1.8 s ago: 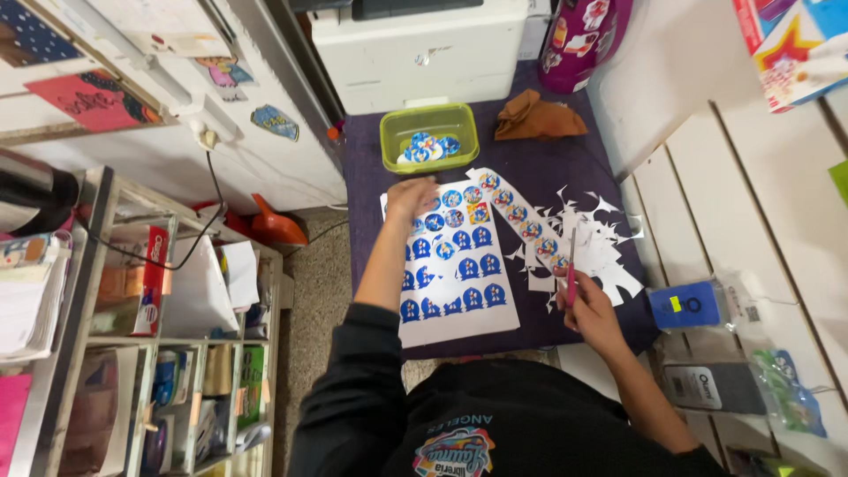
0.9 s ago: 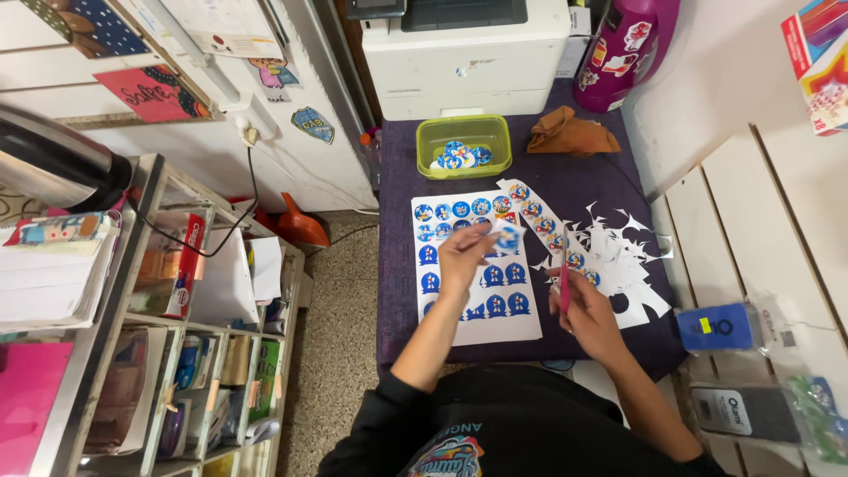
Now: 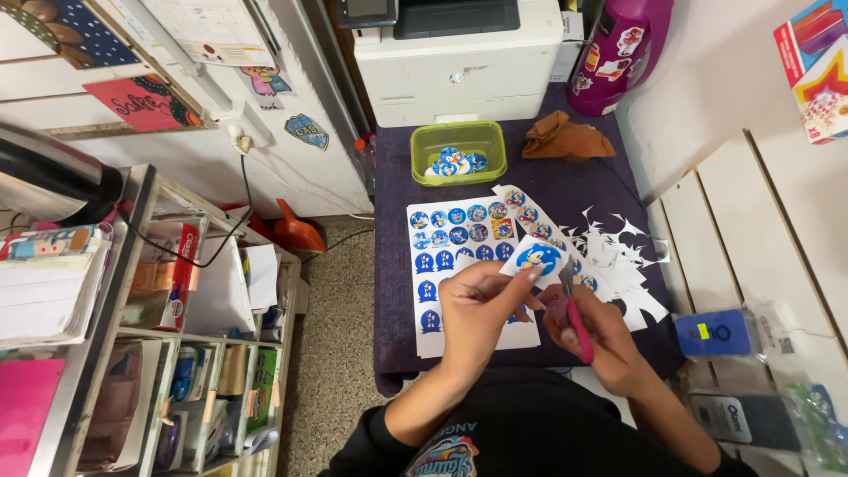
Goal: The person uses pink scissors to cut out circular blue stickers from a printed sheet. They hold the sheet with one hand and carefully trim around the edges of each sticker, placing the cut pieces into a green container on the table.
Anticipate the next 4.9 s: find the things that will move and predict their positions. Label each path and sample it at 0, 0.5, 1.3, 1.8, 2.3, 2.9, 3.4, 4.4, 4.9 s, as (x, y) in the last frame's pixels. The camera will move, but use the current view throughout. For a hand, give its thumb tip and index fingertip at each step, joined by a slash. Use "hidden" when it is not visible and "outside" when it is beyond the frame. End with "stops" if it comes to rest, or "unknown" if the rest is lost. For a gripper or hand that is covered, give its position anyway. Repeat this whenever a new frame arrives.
pink scissors: (572, 305) (582, 300) (576, 307) (592, 314) (595, 311) (599, 312) (590, 314) stops
round blue cartoon sticker: (537, 261) (551, 267) (547, 268) (563, 283) (568, 275) (568, 280) stops
left hand: (535, 276)/(529, 286) (551, 281)/(544, 291) (540, 281)/(540, 289) (559, 296)/(550, 316) (562, 285)/(561, 285) (557, 289)/(555, 280) (548, 286)/(543, 265) (557, 293)/(544, 260) (575, 291)/(570, 317)
right hand: (565, 330)/(553, 323) (575, 326)/(558, 313) (571, 333)/(553, 309) (584, 342)/(565, 320) (590, 339)/(572, 317) (595, 338)/(572, 315) (585, 342)/(567, 317) (583, 343)/(568, 327) (579, 344)/(570, 336)

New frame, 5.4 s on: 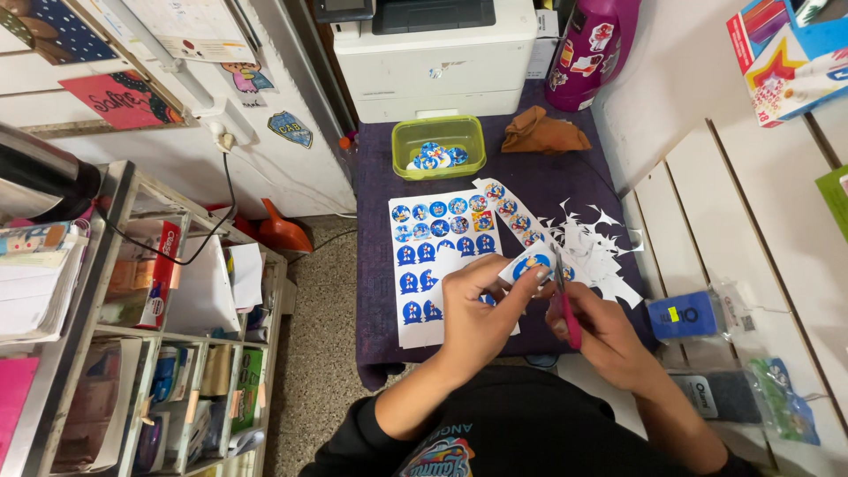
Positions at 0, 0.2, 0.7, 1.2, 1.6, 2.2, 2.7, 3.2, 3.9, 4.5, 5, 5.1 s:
pink scissors: (563, 291) (570, 291) (570, 283) (570, 279) (565, 276) (561, 274) (561, 278) (561, 282) (564, 284) (563, 283) (558, 283) (555, 282)
round blue cartoon sticker: (531, 269) (537, 269) (534, 253) (538, 247) (533, 240) (526, 242) (528, 249) (528, 253) (531, 255) (533, 253) (529, 255) (525, 254)
left hand: (539, 269)/(540, 285) (542, 272)/(534, 286) (541, 258)/(530, 271) (552, 250)/(547, 257) (544, 242)/(541, 251) (534, 246)/(530, 255) (534, 252)/(534, 257) (537, 255)/(537, 253) (544, 256)/(541, 263) (543, 257)/(542, 261) (538, 260)/(535, 265) (534, 260)/(531, 267)
right hand: (560, 323)/(541, 300) (570, 319)/(554, 298) (568, 310)/(552, 287) (563, 305)/(547, 296) (558, 303)/(544, 282) (555, 299)/(541, 281) (559, 302)/(542, 283) (561, 310)/(542, 284) (557, 311)/(540, 303) (559, 311)/(541, 301) (552, 310)/(538, 307) (550, 311)/(536, 303)

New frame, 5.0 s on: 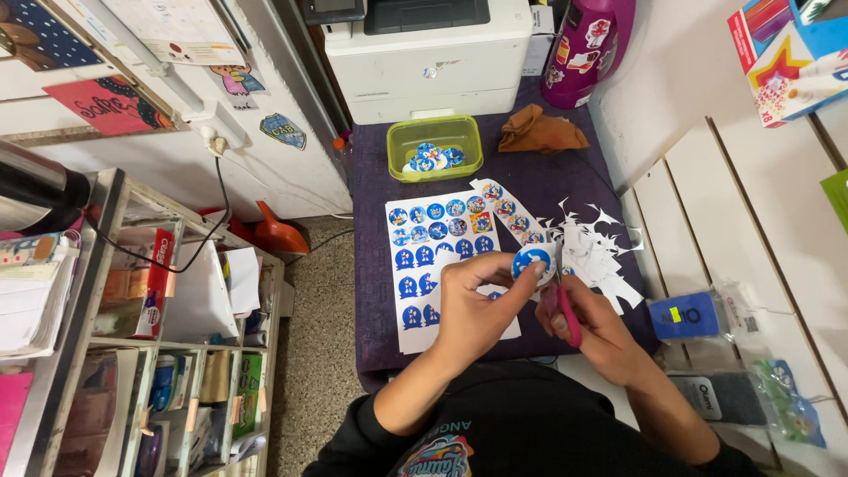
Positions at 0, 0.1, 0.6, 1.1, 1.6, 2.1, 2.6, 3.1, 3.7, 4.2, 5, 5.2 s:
pink scissors: (560, 289) (558, 288) (551, 290) (559, 288) (580, 271) (583, 262) (581, 262) (588, 264) (586, 265) (604, 246) (565, 259) (558, 267)
round blue cartoon sticker: (531, 262) (527, 262) (520, 263) (524, 265) (553, 237) (557, 232) (557, 235) (552, 233) (556, 243) (540, 226) hidden hidden
left hand: (541, 267)/(538, 272) (536, 268)/(534, 274) (524, 269)/(521, 274) (530, 270)/(528, 273) (551, 246)/(546, 241) (567, 243)/(562, 242) (560, 243)/(556, 245) (558, 244)/(554, 247) (558, 253)/(555, 252) (552, 238)/(549, 236) (463, 266)/(437, 247) (464, 282)/(432, 264)
right hand: (555, 317)/(541, 313) (553, 317)/(539, 310) (548, 318)/(531, 307) (557, 314)/(542, 305) (575, 298)/(560, 285) (578, 288)/(563, 275) (576, 290)/(561, 279) (584, 291)/(566, 279) (583, 291)/(565, 276) (590, 268)/(578, 251) (557, 282)/(546, 268) (552, 289)/(539, 274)

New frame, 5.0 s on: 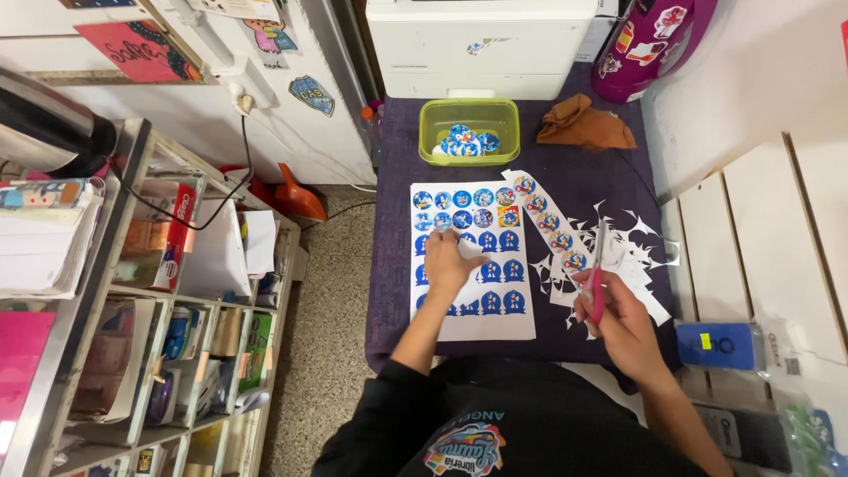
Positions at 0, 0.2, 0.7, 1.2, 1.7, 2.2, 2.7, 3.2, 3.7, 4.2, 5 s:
pink scissors: (596, 272) (587, 280) (583, 302) (568, 308) (527, 327) (563, 339) (549, 348) (544, 328) (544, 325) (547, 331) (564, 332)
round blue cartoon sticker: (469, 249) (468, 253) (461, 252) (503, 346) (522, 360) (504, 288) (525, 296) (520, 283) (520, 287) (518, 291) (536, 299)
left hand: (484, 260)/(459, 237) (482, 276)/(452, 254) (468, 257)/(454, 242) (482, 404)/(506, 394) (493, 367)/(505, 331) (492, 300)/(487, 301) (531, 309)/(525, 306) (524, 298)/(520, 291) (527, 303)/(519, 300) (520, 305)/(512, 299) (527, 310)/(513, 311)
right hand: (584, 294)/(574, 278) (577, 302)/(566, 284) (571, 322)/(561, 303) (525, 333)/(539, 307) (546, 339)/(518, 316) (541, 371)/(537, 361) (532, 373)/(516, 349) (527, 354)/(516, 347) (526, 353)/(515, 331) (529, 360)/(522, 332) (547, 360)/(538, 335)

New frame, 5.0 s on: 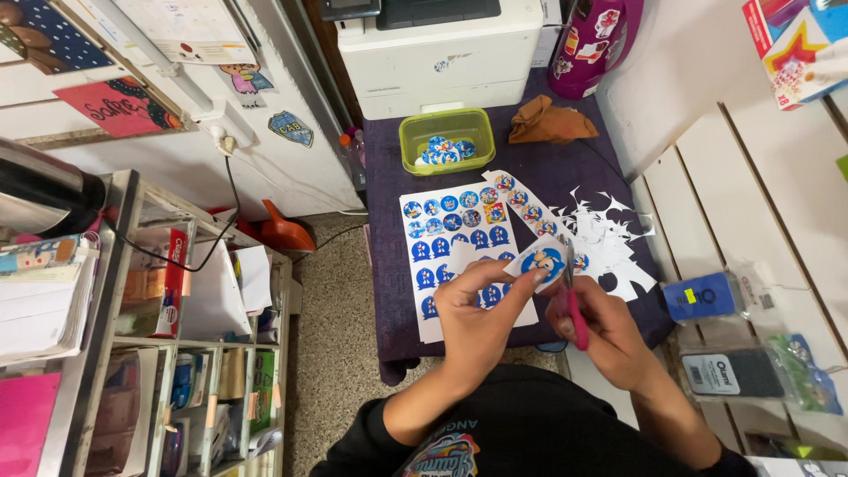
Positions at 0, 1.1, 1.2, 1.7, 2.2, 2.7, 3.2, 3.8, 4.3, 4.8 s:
left hand: (535, 275)/(524, 278) (540, 285)/(526, 249) (540, 285)/(523, 246) (549, 274)/(538, 258) (544, 272)/(519, 240) (539, 278)/(502, 234) (549, 276)/(516, 235) (545, 277)/(506, 246) (545, 276)/(496, 250) (547, 272)/(499, 244)
right hand: (561, 320)/(548, 301) (577, 328)/(560, 305) (576, 327)/(561, 304) (566, 322)/(563, 319) (566, 326)/(552, 305) (566, 326)/(551, 307) (565, 329)/(562, 322) (564, 328)/(561, 321) (565, 325)/(550, 306) (561, 324)/(546, 309)

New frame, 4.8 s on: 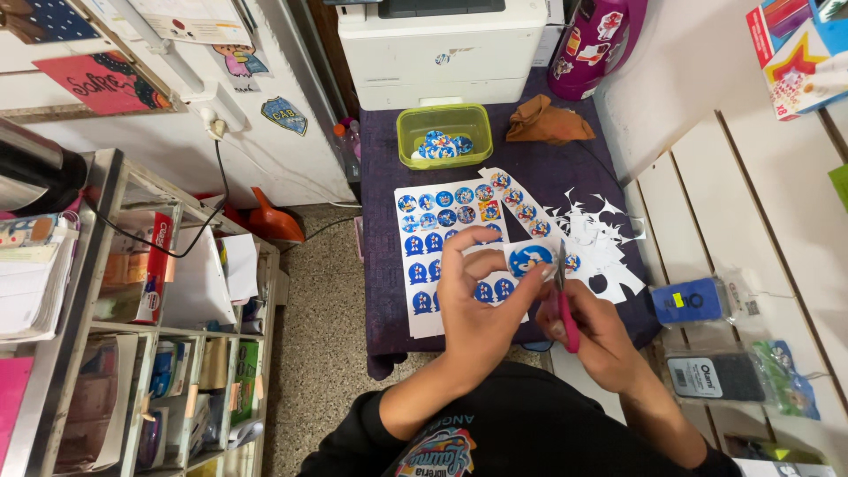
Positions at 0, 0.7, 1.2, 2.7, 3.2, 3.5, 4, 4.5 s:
pink scissors: (562, 294) (568, 296) (564, 291) (574, 291) (577, 289) stops
round blue cartoon sticker: (531, 261) (538, 265) (534, 262) (544, 257) (549, 258) (547, 256) (554, 249) (550, 250)
left hand: (542, 269)/(496, 240) (547, 275)/(498, 245) (541, 274)/(493, 241) (546, 264)/(501, 233) (559, 265)/(508, 238) (554, 265)/(507, 235) (574, 262)/(520, 234) (561, 260)/(511, 238)
right hand: (553, 323)/(538, 307) (559, 323)/(544, 301) (555, 319)/(540, 306) (568, 320)/(554, 298) (570, 316)/(556, 299) (572, 317)/(559, 296) stops

